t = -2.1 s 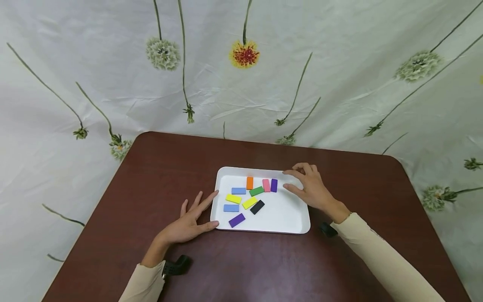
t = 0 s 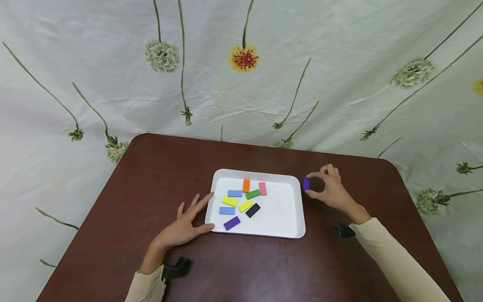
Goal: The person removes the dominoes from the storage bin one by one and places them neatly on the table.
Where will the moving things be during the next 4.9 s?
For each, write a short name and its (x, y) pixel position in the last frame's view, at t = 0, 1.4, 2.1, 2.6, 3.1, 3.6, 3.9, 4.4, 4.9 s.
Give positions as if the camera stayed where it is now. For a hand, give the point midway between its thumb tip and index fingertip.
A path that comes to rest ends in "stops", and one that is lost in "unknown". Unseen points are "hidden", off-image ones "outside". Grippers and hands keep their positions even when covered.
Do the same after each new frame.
purple domino: (306, 184) (310, 195) stops
pink domino: (263, 189) (263, 189) (263, 189) (263, 189) (264, 189) (283, 179) (301, 179) (322, 190) (319, 193)
right hand: (296, 185) (287, 183) (256, 189) (252, 191) (253, 191) (272, 180) (289, 181) (310, 191) (308, 195)

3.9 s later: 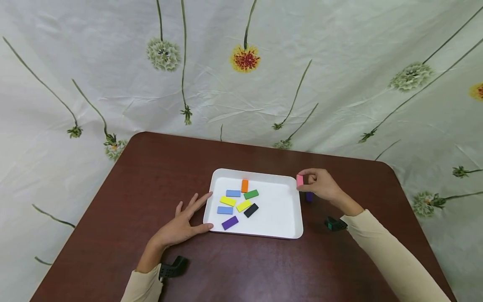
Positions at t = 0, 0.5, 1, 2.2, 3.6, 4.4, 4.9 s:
pink domino: (300, 180) (320, 192) (318, 194) stops
right hand: (288, 182) (309, 192) (307, 196) (307, 197) (291, 186) (254, 193) (242, 194)

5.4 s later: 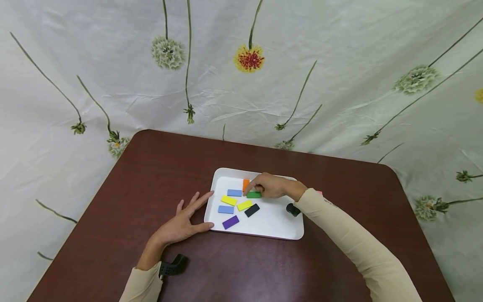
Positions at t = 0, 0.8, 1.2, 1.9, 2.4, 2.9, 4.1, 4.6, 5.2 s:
green domino: (254, 195) (252, 195) (270, 182) (316, 187) (329, 197) stops
right hand: (243, 193) (243, 194) (260, 184) (305, 188) (319, 197) (319, 198) (292, 188) (259, 192) (235, 203)

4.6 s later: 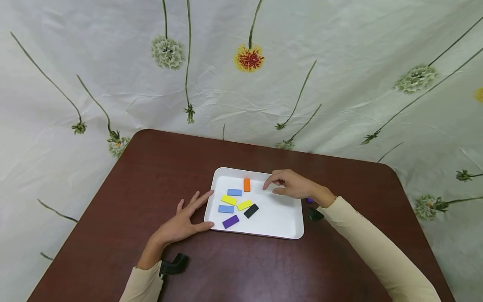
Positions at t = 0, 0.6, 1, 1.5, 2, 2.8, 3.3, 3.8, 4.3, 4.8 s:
yellow domino: (244, 205) (244, 205) (246, 203) (247, 204) (260, 192) (314, 187) (337, 196) (340, 199) stops
right hand: (259, 191) (235, 202) (237, 204) (237, 207) (250, 194) (303, 188) (326, 197) (330, 199) stops

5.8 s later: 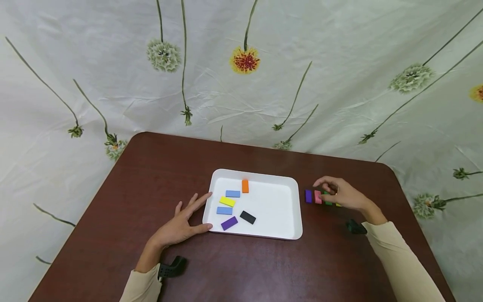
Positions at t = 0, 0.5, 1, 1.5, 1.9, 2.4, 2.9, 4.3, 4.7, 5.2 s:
black domino: (248, 217) (248, 217) (248, 217) (248, 217) (248, 217) (249, 217) (262, 204) (343, 197) (347, 199) (349, 200)
right hand: (307, 192) (276, 195) (248, 210) (240, 215) (240, 217) (241, 217) (254, 204) (332, 197) (338, 199) (340, 201)

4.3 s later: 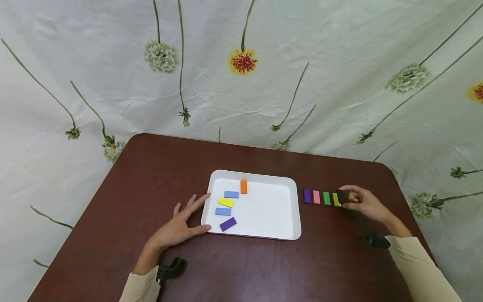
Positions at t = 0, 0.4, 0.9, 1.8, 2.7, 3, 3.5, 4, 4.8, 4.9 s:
orange domino: (244, 186) (244, 186) (244, 186) (244, 186) (244, 186) (244, 186) (244, 187) (245, 190) (268, 182) (278, 182)
right hand: (330, 197) (336, 199) (338, 201) (332, 196) (272, 183) (251, 186) (234, 187) (234, 191) (257, 184) (266, 184)

